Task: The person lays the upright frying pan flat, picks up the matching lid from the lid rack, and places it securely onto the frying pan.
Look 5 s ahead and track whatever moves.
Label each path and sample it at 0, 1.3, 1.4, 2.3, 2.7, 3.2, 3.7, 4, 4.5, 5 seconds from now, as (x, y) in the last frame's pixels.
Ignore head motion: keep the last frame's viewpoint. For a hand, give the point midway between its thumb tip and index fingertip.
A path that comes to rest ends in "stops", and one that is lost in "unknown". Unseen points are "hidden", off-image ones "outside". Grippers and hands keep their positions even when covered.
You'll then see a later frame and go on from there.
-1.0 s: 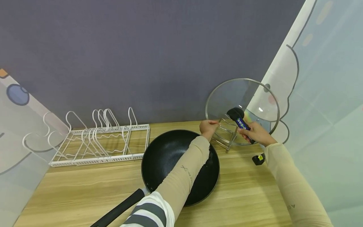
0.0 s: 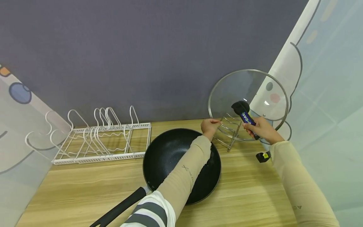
glass pan lid with black and blue handle: (248, 105) (252, 96) (252, 94) (255, 88) (255, 88) (252, 89) (249, 92) (247, 95) (245, 97) (245, 101)
left hand: (223, 123) (223, 122) (223, 122) (223, 122) (222, 122) (220, 123) (210, 118) (202, 116) (195, 114) (189, 119)
right hand: (247, 129) (249, 120) (250, 119) (252, 115) (252, 114) (250, 114) (247, 117) (246, 118) (243, 119) (244, 121)

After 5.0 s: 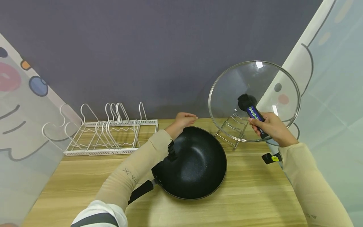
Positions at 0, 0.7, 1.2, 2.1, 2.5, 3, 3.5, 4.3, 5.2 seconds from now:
glass pan lid with black and blue handle: (254, 102) (252, 105) (248, 109) (240, 114) (237, 116) (234, 118) (231, 121) (227, 123) (223, 128)
left hand: (197, 117) (183, 130) (168, 139) (150, 165) (144, 178) (144, 187) (144, 191) (143, 197) (143, 197)
right hand: (252, 122) (251, 124) (248, 129) (243, 133) (240, 136) (239, 138) (236, 141) (233, 143) (230, 145)

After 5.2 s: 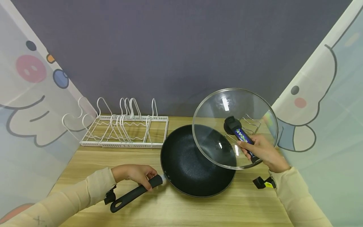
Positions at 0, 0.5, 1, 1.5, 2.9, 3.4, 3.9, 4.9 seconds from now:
glass pan lid with black and blue handle: (235, 129) (232, 132) (229, 136) (228, 138) (216, 147) (214, 150) (209, 152) (204, 158)
right hand: (241, 147) (240, 148) (238, 149) (239, 151) (229, 157) (226, 158) (222, 160) (218, 164)

